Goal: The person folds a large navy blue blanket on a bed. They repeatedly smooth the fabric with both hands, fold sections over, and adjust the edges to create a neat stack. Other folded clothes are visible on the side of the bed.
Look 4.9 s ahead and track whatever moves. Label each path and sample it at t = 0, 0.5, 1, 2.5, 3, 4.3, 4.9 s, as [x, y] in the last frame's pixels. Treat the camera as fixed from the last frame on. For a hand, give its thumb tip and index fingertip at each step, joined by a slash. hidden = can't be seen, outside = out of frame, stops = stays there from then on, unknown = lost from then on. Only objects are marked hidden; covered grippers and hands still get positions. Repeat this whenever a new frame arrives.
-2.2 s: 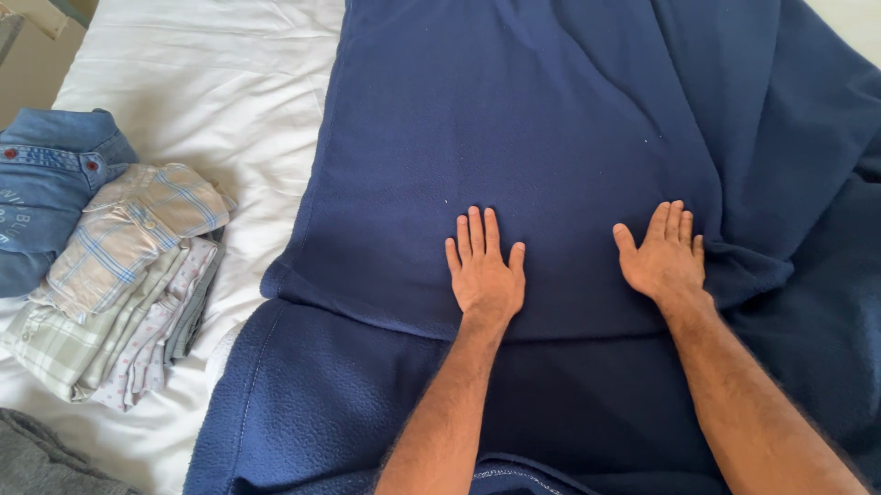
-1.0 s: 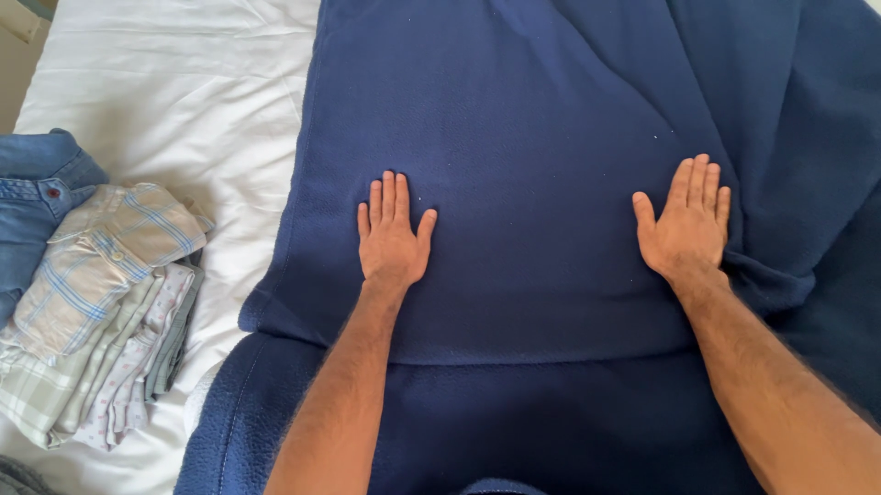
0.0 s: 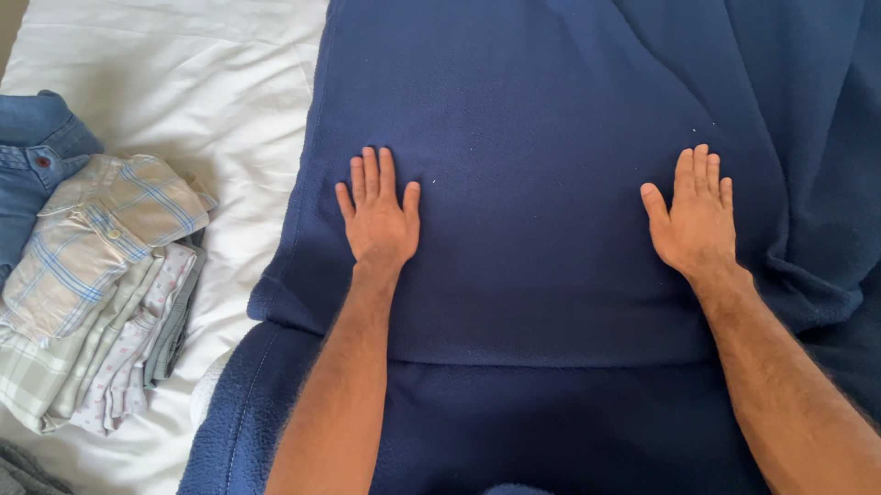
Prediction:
left hand: [417, 185]/[383, 151] [350, 193]/[300, 173] [508, 290]/[479, 234] [423, 227]/[392, 173] [441, 203]/[413, 160] [465, 211]/[444, 163] [405, 187]/[361, 153]
right hand: [648, 189]/[692, 152] [674, 194]/[732, 162] [530, 308]/[550, 247] [615, 249]/[658, 194] [602, 214]/[636, 163] [572, 220]/[598, 161] [602, 203]/[638, 154]

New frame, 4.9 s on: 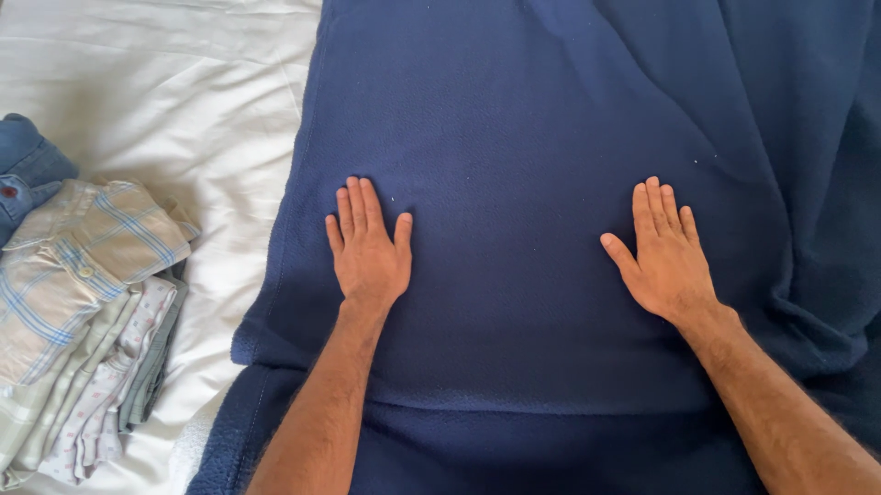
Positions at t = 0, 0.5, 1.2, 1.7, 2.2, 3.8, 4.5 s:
navy blue fleece blanket: [562, 245] [562, 245] [561, 241] [543, 233] [529, 254] [526, 236] [496, 223]
left hand: [406, 216]/[360, 181] [380, 215]/[323, 190] [308, 207]/[270, 211] [146, 127]/[112, 133] [127, 167]/[37, 139] [563, 294]/[563, 299] [340, 116]/[331, 99]
right hand: [608, 237]/[644, 187] [642, 224]/[694, 185] [696, 228]/[758, 188] [746, 218]/[755, 211] [595, 261]/[594, 240] [813, 142]/[834, 126] [780, 128]/[819, 141]

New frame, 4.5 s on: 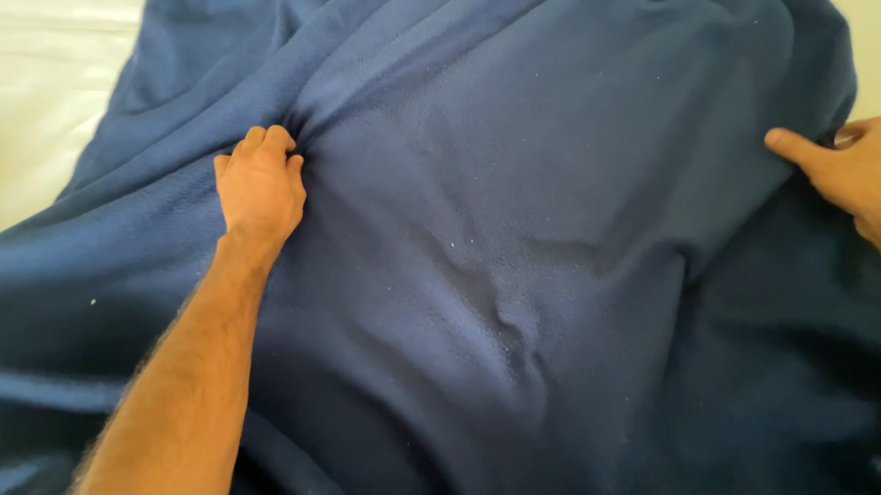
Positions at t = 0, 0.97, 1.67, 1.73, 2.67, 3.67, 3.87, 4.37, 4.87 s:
navy blue fleece blanket: [475, 268] [508, 254] [517, 417] [522, 435] [513, 494] stops
left hand: [301, 162]/[289, 144] [475, 303]/[439, 228] [425, 494]/[445, 468] [425, 488]/[443, 474] [483, 341]/[452, 288] [441, 334]/[386, 295] [442, 336]/[388, 295] [441, 336]/[389, 298] [543, 352]/[521, 295]
right hand: [778, 136]/[821, 146] [727, 176]/[744, 145] outside outside [559, 375]/[575, 303] [666, 323]/[706, 258] [697, 298]/[750, 244] [763, 270]/[830, 240] [588, 350]/[604, 284]

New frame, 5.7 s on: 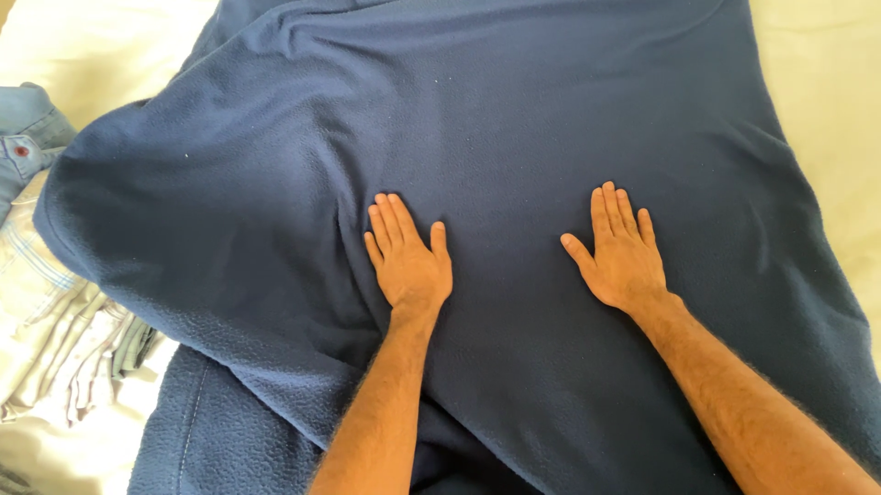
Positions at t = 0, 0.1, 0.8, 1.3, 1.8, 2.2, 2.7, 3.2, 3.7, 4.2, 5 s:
left hand: [440, 226]/[391, 197] [434, 224]/[383, 198] [495, 242]/[480, 197] [457, 218]/[406, 188] [468, 230]/[412, 201] [529, 228]/[518, 182] [486, 214]/[445, 176] [473, 222]/[423, 189] [537, 216]/[525, 168] [490, 211]/[455, 171] [597, 222]/[586, 172]
right hand: [567, 238]/[600, 191] [568, 237]/[604, 191] [534, 256]/[549, 200] [559, 229]/[594, 180] [573, 220]/[619, 175] [550, 232]/[565, 181] [566, 218]/[601, 169] [595, 206]/[638, 168] [562, 219]/[581, 170] [582, 209]/[618, 165] [603, 216]/[634, 160]

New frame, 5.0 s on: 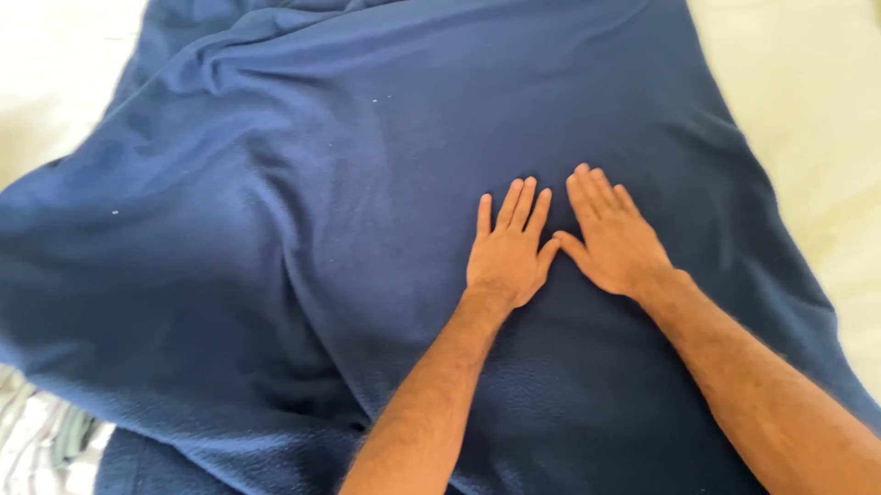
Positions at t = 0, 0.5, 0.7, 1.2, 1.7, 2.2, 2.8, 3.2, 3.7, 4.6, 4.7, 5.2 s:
navy blue fleece blanket: [413, 245] [413, 245] [413, 245] [412, 232] [419, 230] [428, 216] [435, 209] [430, 238] stops
left hand: [558, 239]/[542, 189] [521, 242]/[493, 195] [520, 244]/[492, 198] [676, 286]/[666, 228] [677, 298]/[662, 247] [681, 316]/[679, 268] [660, 359]/[663, 312] [635, 269]/[620, 213] [518, 255]/[489, 209] [607, 294]/[592, 243] [591, 295]/[571, 245] [539, 294]/[501, 251]
right hand: [564, 231]/[589, 171] [586, 250]/[596, 185] [594, 234]/[612, 174] [739, 228]/[791, 211] [774, 241]/[797, 228] [741, 102]/[756, 94] [745, 20]/[760, 26] [628, 201]/[650, 138] [712, 208]/[751, 155] [641, 300]/[648, 229] [643, 300]/[653, 226] [660, 268]/[694, 203]

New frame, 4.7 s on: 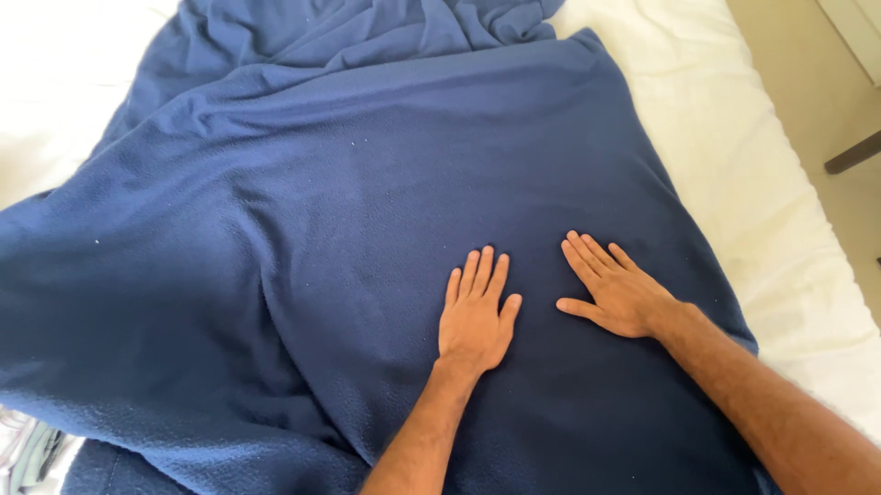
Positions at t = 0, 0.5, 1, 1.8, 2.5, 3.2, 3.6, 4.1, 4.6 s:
left hand: [516, 296]/[501, 254] [473, 296]/[443, 258] [450, 288]/[394, 259] [421, 255]/[389, 221] [415, 251]/[376, 214] [419, 242]/[383, 203] [409, 242]/[358, 212] [439, 231]/[416, 190] [439, 221]/[415, 181]
right hand: [561, 303]/[569, 242] [578, 279]/[605, 228] [589, 250]/[644, 222] [540, 262]/[567, 212] [523, 243]/[562, 199] [481, 251]/[501, 199] [494, 240]/[521, 196] [478, 237]/[480, 194] [474, 236]/[501, 185]

